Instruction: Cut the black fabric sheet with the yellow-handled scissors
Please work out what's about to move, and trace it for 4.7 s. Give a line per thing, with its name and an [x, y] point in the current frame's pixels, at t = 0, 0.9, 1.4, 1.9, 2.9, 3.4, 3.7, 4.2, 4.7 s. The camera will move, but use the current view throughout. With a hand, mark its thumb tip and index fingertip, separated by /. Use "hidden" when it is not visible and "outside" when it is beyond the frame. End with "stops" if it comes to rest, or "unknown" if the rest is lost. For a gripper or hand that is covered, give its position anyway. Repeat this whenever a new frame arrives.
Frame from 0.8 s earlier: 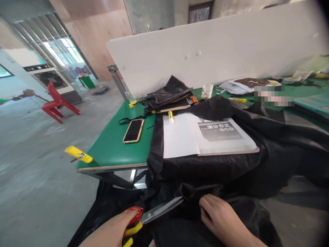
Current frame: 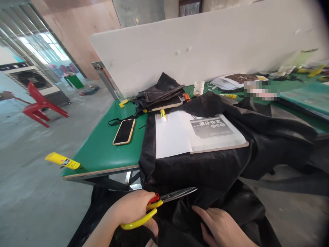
yellow and red handled scissors: [161, 202] [171, 193] [165, 194] [168, 192] [176, 190] [177, 189] [179, 189] [181, 189] [183, 188]
left hand: [155, 223]/[150, 209] [164, 218]/[165, 198] [155, 222]/[161, 203] [159, 215]/[163, 200] [175, 203]/[172, 190] [175, 201]/[173, 182] unknown
right hand: [207, 224]/[193, 207] [207, 223]/[197, 217] [206, 222]/[196, 218] [206, 223]/[196, 219] [204, 220]/[194, 216] [204, 219]/[197, 218] [203, 221]/[199, 224] [201, 223]/[201, 227] [200, 224]/[200, 228]

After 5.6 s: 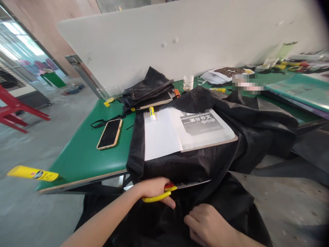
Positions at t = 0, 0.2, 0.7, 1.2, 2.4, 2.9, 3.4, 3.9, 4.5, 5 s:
yellow and red handled scissors: [175, 188] [174, 187] [179, 189] [182, 186] [187, 186] [191, 183] [193, 182] [193, 182] [190, 181] [194, 182]
left hand: [173, 213]/[168, 194] [170, 218]/[169, 192] [174, 219]/[173, 195] [185, 201]/[174, 190] [183, 195]/[179, 182] [191, 194]/[183, 189] [199, 194]/[180, 186] [190, 194]/[183, 181] [186, 194]/[178, 179] [188, 194]/[181, 181]
right hand: [194, 224]/[193, 230] [192, 225]/[193, 230] [191, 225]/[192, 230] [189, 226]/[192, 228] [187, 226]/[191, 227] [188, 227]/[192, 229] [188, 227]/[191, 228] [187, 229]/[190, 229] [184, 227]/[188, 222] [181, 223]/[184, 221]

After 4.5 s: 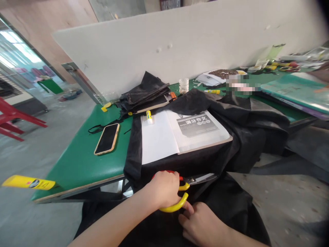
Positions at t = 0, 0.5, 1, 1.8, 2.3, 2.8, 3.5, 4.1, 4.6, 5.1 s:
yellow and red handled scissors: [188, 183] [191, 184] [195, 181] [198, 181] [199, 183] [199, 184] [192, 193] [172, 193] [219, 177] [244, 167]
left hand: [183, 196]/[175, 182] [185, 196]/[178, 183] [196, 196]/[183, 180] [206, 195]/[189, 181] [208, 197]/[190, 182] [201, 202]/[189, 169] [188, 212]/[183, 189] [179, 218]/[173, 199] [226, 207]/[210, 173] [243, 195]/[236, 161]
right hand: [183, 230]/[187, 225] [180, 226]/[183, 224] [180, 223]/[181, 222] [176, 209]/[179, 213] [177, 214]/[177, 214] [174, 222]/[177, 221] [177, 220]/[175, 221] [184, 213]/[171, 204] unknown

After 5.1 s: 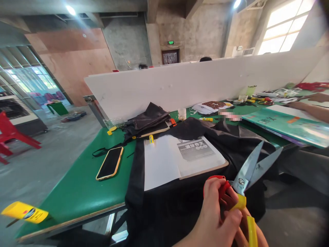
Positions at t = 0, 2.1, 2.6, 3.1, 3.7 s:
yellow and red handled scissors: [239, 190] [282, 216] [277, 209] [264, 181] [219, 177]
large black fabric sheet: [198, 193] [205, 202] [204, 197] [204, 199] [198, 199]
left hand: [239, 217]/[229, 184] outside/[207, 228] [193, 208]/[192, 200] [203, 229]/[209, 223] [209, 237]/[214, 242]
right hand: [233, 213]/[226, 193] [274, 224]/[272, 220] [281, 221]/[281, 202] [298, 178]/[261, 171] [232, 173]/[215, 179]

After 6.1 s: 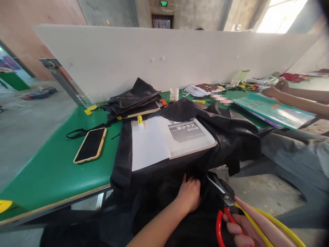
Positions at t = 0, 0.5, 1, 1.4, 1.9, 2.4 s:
yellow and red handled scissors: [231, 205] [221, 200] [224, 199] [218, 199] [219, 199] [219, 196]
left hand: [202, 197]/[201, 183] [204, 194]/[199, 184] [197, 183]/[198, 187] [200, 191]/[199, 191] [200, 193]/[199, 194] [202, 195]/[201, 197]
right hand: [234, 198]/[235, 220] [222, 193]/[222, 207] [224, 193]/[227, 214] [218, 193]/[217, 212] [216, 190]/[215, 208] [216, 187]/[216, 202]

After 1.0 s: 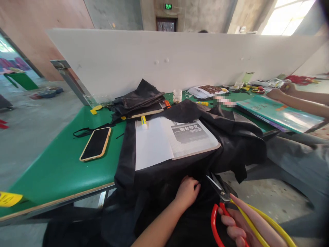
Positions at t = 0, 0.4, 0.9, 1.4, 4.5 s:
yellow and red handled scissors: [227, 202] [222, 201] [223, 202] [222, 199] [254, 177]
left hand: [200, 184]/[200, 189] [202, 193]/[201, 193] [203, 195]/[202, 197] [205, 197]/[204, 199] [198, 205]/[204, 196]
right hand: [228, 196]/[230, 217] [222, 196]/[220, 214] [219, 193]/[219, 210] [220, 189]/[220, 204] [288, 173]/[251, 168]

